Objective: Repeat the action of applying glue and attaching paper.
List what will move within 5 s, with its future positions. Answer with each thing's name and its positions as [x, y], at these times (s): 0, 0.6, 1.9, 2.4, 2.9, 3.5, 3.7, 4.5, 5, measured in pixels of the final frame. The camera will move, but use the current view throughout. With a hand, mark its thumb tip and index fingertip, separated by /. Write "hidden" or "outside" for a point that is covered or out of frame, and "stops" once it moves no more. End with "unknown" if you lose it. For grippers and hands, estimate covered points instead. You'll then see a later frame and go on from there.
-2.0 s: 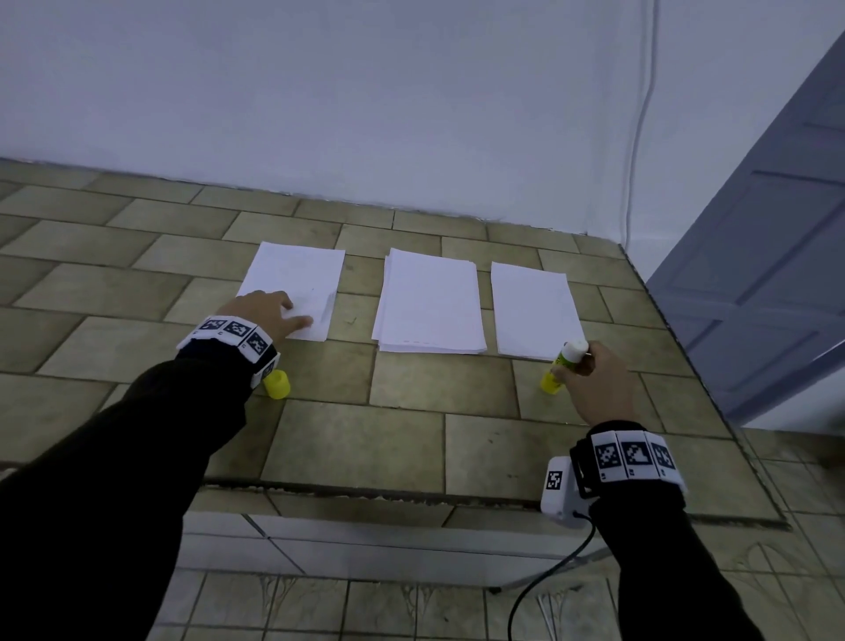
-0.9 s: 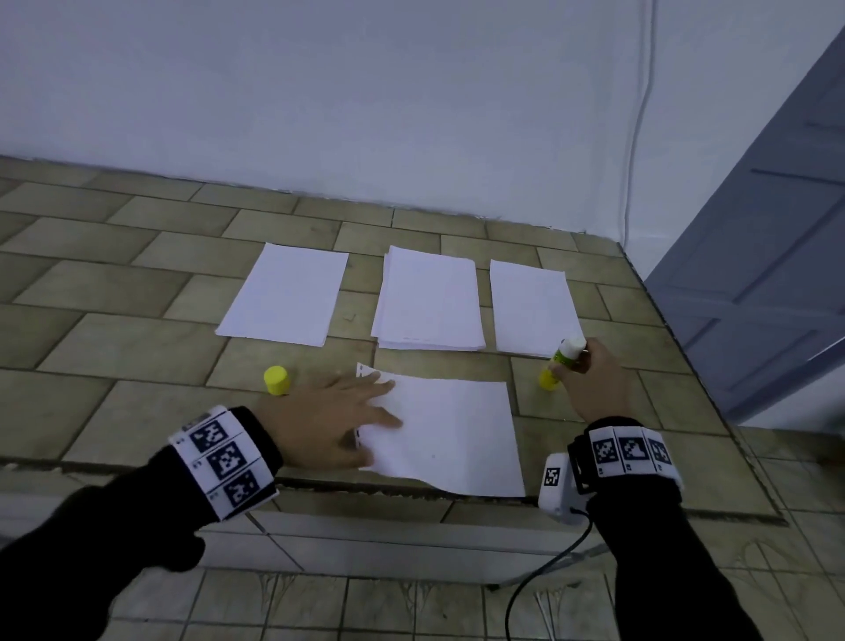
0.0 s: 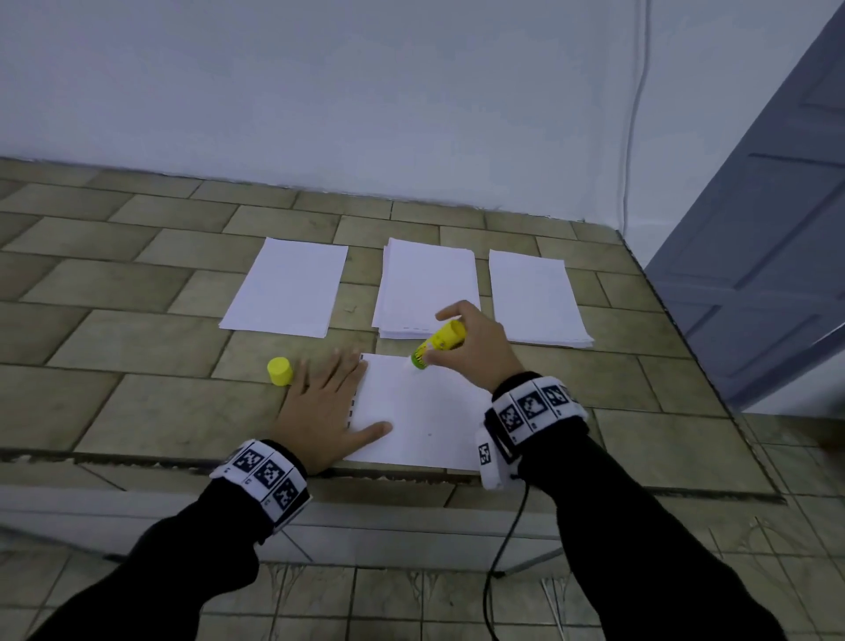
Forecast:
yellow glue stick: [438, 344] [377, 337] [381, 368] [512, 381] [364, 416] [516, 423] [494, 414] [383, 346] [434, 418]
left hand: [389, 421]/[365, 360] [390, 421]/[360, 354] [394, 430]/[360, 355] [384, 415]/[359, 356] [356, 409]/[357, 361] [358, 396]/[359, 359] [359, 397]/[359, 359] [358, 396]/[359, 368] [392, 423]/[360, 354]
right hand: [425, 354]/[437, 320] [373, 350]/[383, 331] [378, 382]/[389, 379] [501, 389]/[509, 383] [357, 430]/[362, 413] [503, 437]/[502, 419] [474, 427]/[487, 420] [384, 360]/[389, 343] [423, 435]/[426, 411]

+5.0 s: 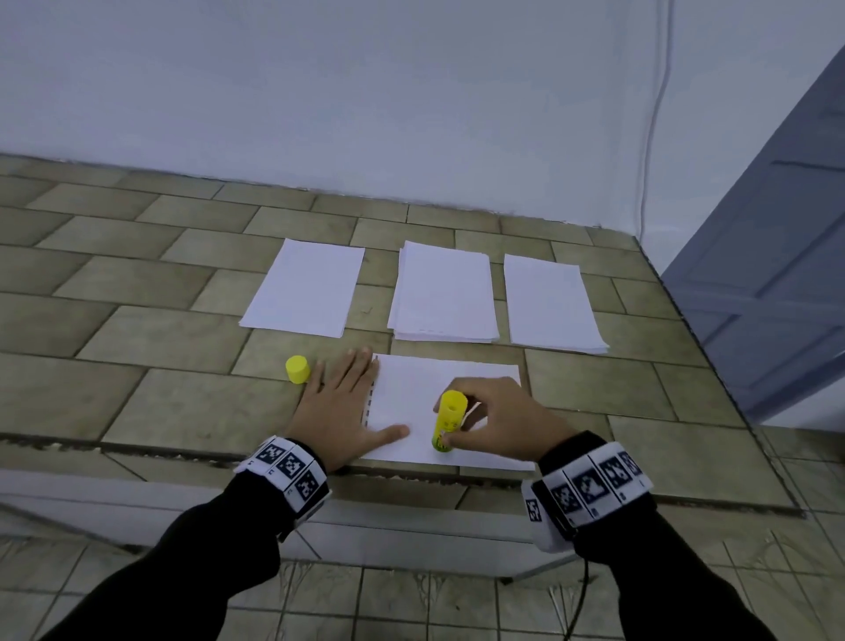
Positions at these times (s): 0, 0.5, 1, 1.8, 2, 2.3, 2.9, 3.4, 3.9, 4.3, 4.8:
yellow glue stick: [449, 419] [461, 348] [520, 414] [535, 344] [547, 369] [586, 354] [600, 339] stops
white punched paper sheet: [552, 303] [552, 303] [552, 303] [552, 303] [552, 303] [552, 303] [552, 303] [552, 303] [546, 295] [539, 292] [493, 254]
left hand: [406, 423]/[375, 355] [404, 425]/[374, 356] [406, 424]/[374, 355] [404, 425]/[376, 357] [405, 425]/[377, 358] [405, 425]/[378, 357] [401, 416]/[376, 355] [388, 400]/[379, 353] [385, 399]/[377, 352] [384, 398]/[374, 350] [375, 376]/[377, 357]
right hand: [437, 436]/[440, 412] [455, 364]/[460, 352] [499, 432]/[499, 412] [522, 359]/[527, 336] [548, 376]/[548, 358] [574, 368]/[586, 356] [564, 392]/[583, 402] [526, 331]/[540, 321] [509, 334]/[545, 331] [520, 327]/[545, 327] [513, 289]/[523, 270]

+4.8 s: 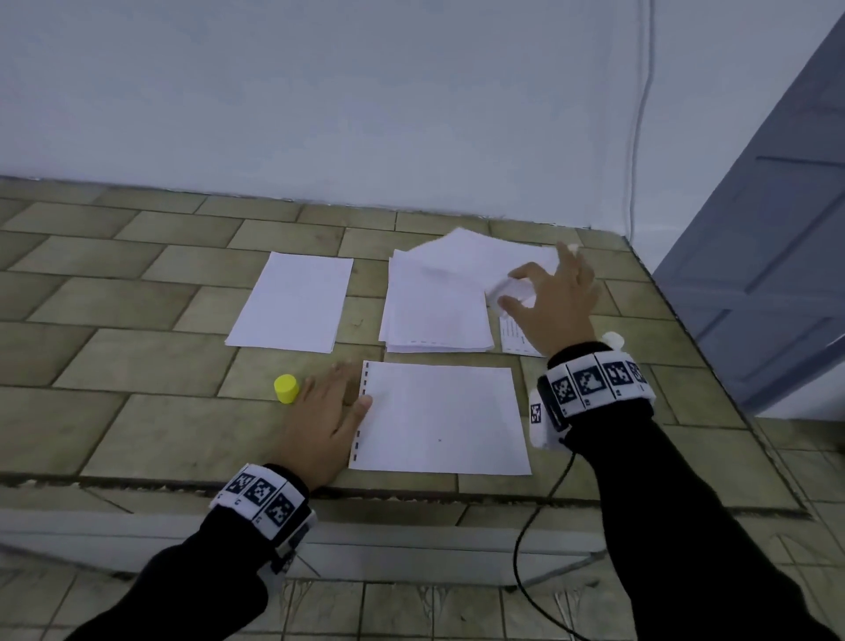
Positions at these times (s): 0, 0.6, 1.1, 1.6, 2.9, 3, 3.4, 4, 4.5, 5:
white punched paper sheet: [485, 263] [434, 374] [449, 408] [446, 411] [446, 412] [447, 411] [437, 409] stops
left hand: [367, 393]/[369, 372] [363, 393]/[369, 370] [375, 412]/[386, 394] [374, 421]/[382, 399] [377, 424]/[380, 386] [383, 410]/[381, 375] [382, 411]/[371, 385] stops
right hand: [506, 297]/[516, 277] [490, 410]/[479, 376] [502, 432]/[498, 401] [507, 442]/[498, 404] [511, 444]/[503, 404] [510, 443]/[502, 403] [430, 406]/[440, 372] [495, 411]/[509, 379] [409, 419]/[419, 385] [505, 401]/[526, 370]

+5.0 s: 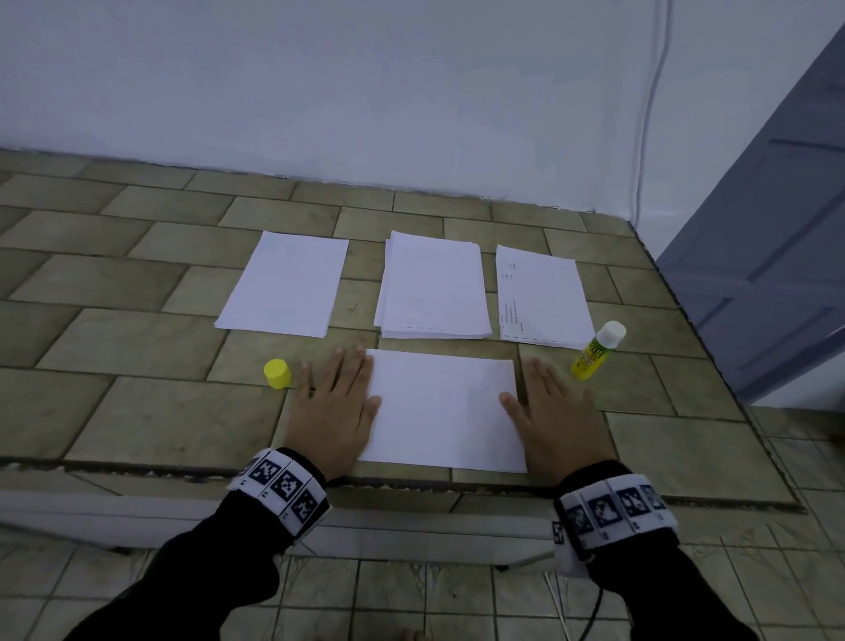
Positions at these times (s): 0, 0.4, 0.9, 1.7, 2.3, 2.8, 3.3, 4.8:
white punched paper sheet: [440, 410] [440, 410] [454, 390] [429, 282] stops
white punched paper sheet: [287, 283] [287, 283] [287, 283] [287, 283] [287, 283] [287, 283] [290, 278] [280, 260]
left hand: [374, 398]/[365, 370] [382, 389]/[363, 368] [385, 394]/[368, 354] [383, 394]/[368, 353] [375, 390]/[370, 351] [294, 279]/[268, 265] [312, 318]/[290, 282] [301, 271]/[279, 286]
right hand: [502, 390]/[525, 359] [489, 378]/[490, 347] [516, 328]/[517, 335] [467, 313]/[480, 303] [438, 329]/[428, 325] [557, 282]/[578, 253] [573, 353]/[590, 341] [574, 350]/[592, 341]

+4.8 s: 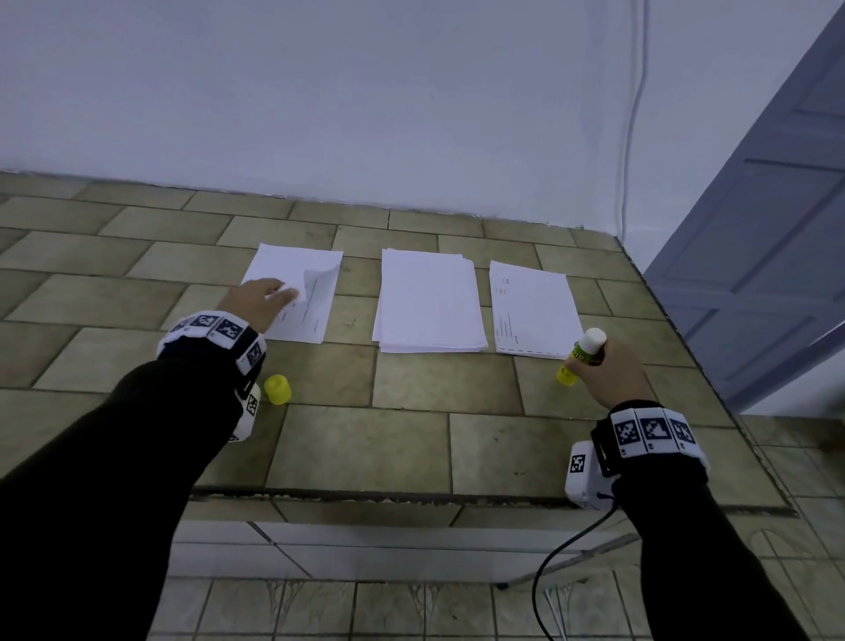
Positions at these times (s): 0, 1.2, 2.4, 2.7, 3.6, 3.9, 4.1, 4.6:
yellow glue stick: [581, 358] [558, 366] [426, 355] [400, 347] [518, 360] [517, 357] [431, 377] [379, 395]
white punched paper sheet: [281, 278] [449, 428] [439, 437] stops
left hand: [300, 288]/[277, 303] [372, 472]/[418, 444] [407, 452]/[382, 395] [406, 452]/[381, 388] [404, 451]/[382, 387] [403, 453]/[381, 385] [396, 452]/[377, 388] [393, 456]/[376, 382]
right hand: [568, 361]/[585, 352] [547, 372]/[552, 346] [410, 372]/[424, 344] [396, 365]/[406, 354] [508, 372]/[520, 361] [507, 372]/[519, 360] [419, 395]/[429, 388] [374, 406]/[382, 400]

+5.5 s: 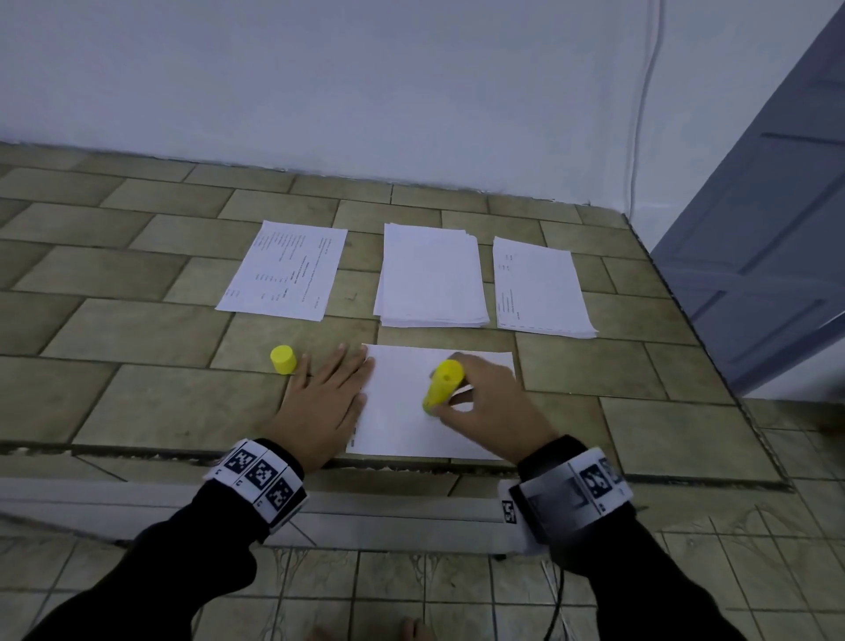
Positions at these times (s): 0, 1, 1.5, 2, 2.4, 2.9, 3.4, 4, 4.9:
yellow glue stick: [442, 386] [530, 421] [451, 394] [378, 389] [394, 329] [456, 414] [449, 344] [528, 410] [519, 339]
left hand: [359, 392]/[368, 362] [361, 391]/[369, 360] [360, 392]/[369, 356] [363, 388]/[368, 366] [359, 391]/[369, 355] [393, 423]/[371, 354] stops
right hand: [432, 395]/[438, 395] [521, 440]/[515, 420] [439, 414]/[443, 409] [372, 408]/[375, 390] [391, 353]/[397, 343] [447, 431]/[446, 417] [444, 365]/[449, 359] [515, 430]/[515, 406] [503, 356]/[508, 326]

